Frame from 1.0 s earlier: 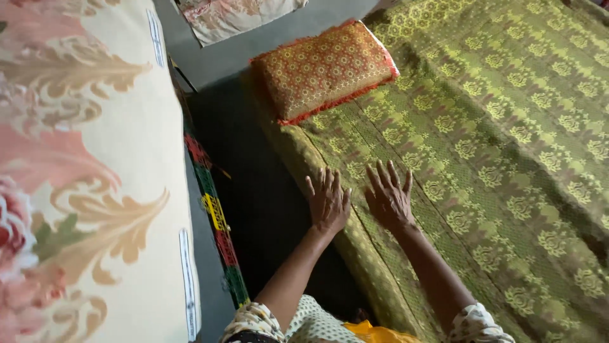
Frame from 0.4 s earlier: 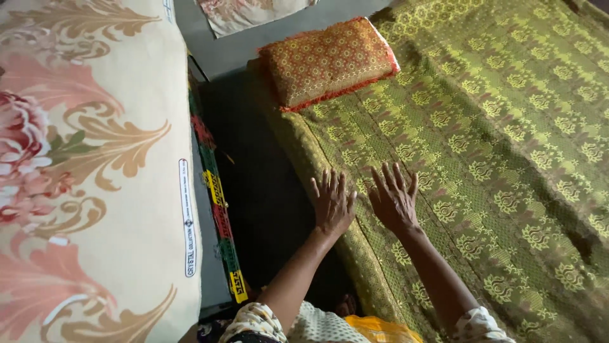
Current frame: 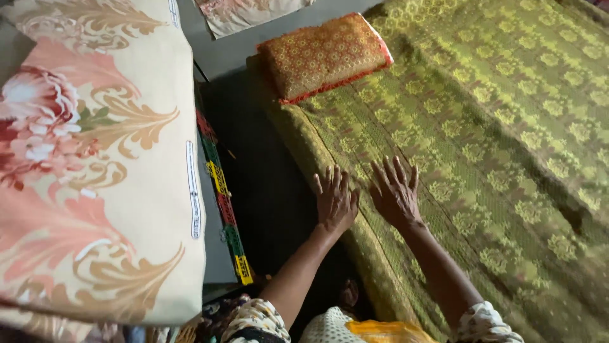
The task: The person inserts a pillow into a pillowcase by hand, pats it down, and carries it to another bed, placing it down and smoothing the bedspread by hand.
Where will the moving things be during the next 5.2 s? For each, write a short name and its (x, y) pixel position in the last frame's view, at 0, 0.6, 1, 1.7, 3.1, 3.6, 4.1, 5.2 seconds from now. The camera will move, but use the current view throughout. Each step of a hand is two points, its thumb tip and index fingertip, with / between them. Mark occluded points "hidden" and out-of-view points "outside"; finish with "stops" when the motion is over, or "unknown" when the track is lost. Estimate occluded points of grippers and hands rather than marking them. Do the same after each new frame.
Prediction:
left hand: (357, 191)/(344, 172) (374, 238)/(360, 213) (412, 266)/(395, 236) (472, 338)/(446, 300) outside outside outside outside
right hand: (372, 187)/(375, 162) (392, 236)/(399, 209) (437, 268)/(448, 238) (495, 342)/(507, 308) outside outside outside outside

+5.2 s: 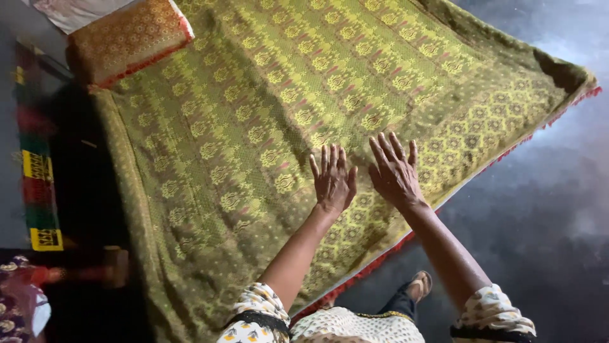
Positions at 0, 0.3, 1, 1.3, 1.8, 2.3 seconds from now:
left hand: (354, 166)/(339, 147) (397, 157)/(379, 140) (446, 126)/(425, 113) (446, 105)/(426, 95) (463, 78)/(442, 71) (485, 66)/(464, 62)
right hand: (370, 166)/(372, 138) (416, 153)/(417, 128) (470, 122)/(467, 99) (474, 100)/(469, 79) (489, 71)/(482, 51) (517, 49)/(509, 32)

